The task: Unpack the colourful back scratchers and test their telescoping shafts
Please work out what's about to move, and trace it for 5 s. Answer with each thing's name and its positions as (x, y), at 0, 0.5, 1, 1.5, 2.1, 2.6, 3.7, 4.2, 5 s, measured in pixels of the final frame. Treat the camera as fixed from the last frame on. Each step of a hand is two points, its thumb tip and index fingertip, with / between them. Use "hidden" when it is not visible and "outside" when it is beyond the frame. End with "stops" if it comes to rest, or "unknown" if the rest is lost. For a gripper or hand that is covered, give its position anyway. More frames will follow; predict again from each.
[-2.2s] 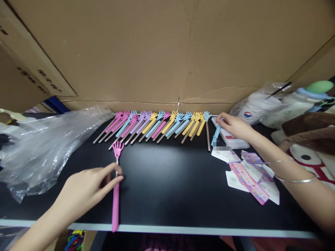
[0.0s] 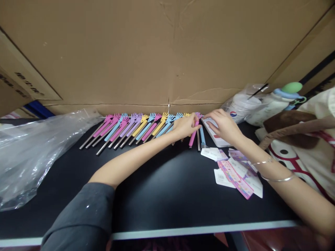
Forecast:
pile of pink packaging cards: (237, 173) (239, 175) (228, 172) (206, 184) (189, 180) (181, 182) (238, 136) (238, 140) (246, 142)
left hand: (201, 125)/(196, 122) (198, 135)/(195, 133) (229, 192)/(228, 162) (207, 198)/(209, 166) (168, 175)/(178, 177) (152, 181)/(159, 181) (151, 181)/(158, 185) (151, 180)/(157, 183) (162, 165)/(168, 168)
right hand: (207, 122)/(202, 120) (228, 160)/(220, 153) (233, 178)/(231, 157) (207, 189)/(206, 163) (192, 192)/(181, 170) (187, 196)/(172, 177) (240, 139)/(237, 132) (231, 148)/(229, 141) (191, 164)/(186, 165)

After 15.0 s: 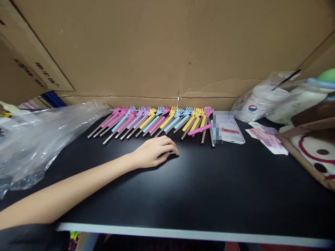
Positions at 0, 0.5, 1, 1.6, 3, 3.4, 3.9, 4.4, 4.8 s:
pink back scratcher with metal shaft: (206, 123) (206, 123) (206, 123) (206, 123) (206, 123) (207, 122) (209, 121) (219, 160) (210, 165)
pink handle sleeve: (200, 130) (200, 130) (200, 130) (200, 130) (205, 134) (201, 135) (197, 138) (186, 164) (183, 165)
smartphone: (228, 128) (228, 128) (228, 128) (234, 128) (248, 132) stops
left hand: (170, 152)/(177, 155) (168, 153)/(177, 155) (169, 157)/(176, 158) (167, 154)/(177, 155) (168, 152)/(178, 156) (169, 153)/(178, 155) (169, 153)/(175, 152) (174, 157)/(171, 151) (178, 158)/(171, 150)

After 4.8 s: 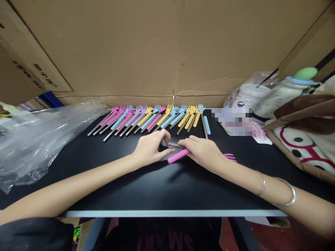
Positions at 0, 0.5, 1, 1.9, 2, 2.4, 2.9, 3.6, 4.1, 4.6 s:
pink back scratcher with metal shaft: (202, 151) (197, 154) (174, 145) (141, 143) (141, 145) (142, 145) (141, 138) (143, 140) stops
pink handle sleeve: (180, 155) (180, 150) (203, 124) (196, 128) (195, 129) (198, 128) (192, 132) (189, 133) (188, 136) (188, 138)
left hand: (174, 150)/(168, 143) (176, 143)/(174, 145) (156, 117)/(156, 123) (170, 142)/(172, 136) (170, 146)/(174, 140) (167, 144)/(167, 141) (167, 142)/(170, 139) (163, 140)/(174, 136) (164, 138)/(167, 134) (164, 139)/(170, 134)
right hand: (183, 147)/(180, 146) (180, 151)/(181, 146) (194, 132)/(191, 132) (193, 129)/(192, 131) (192, 130)/(192, 131) (194, 129)/(194, 127) (191, 133)/(193, 130) (190, 137)/(190, 136) (189, 139)/(183, 134) (188, 141)/(181, 136)

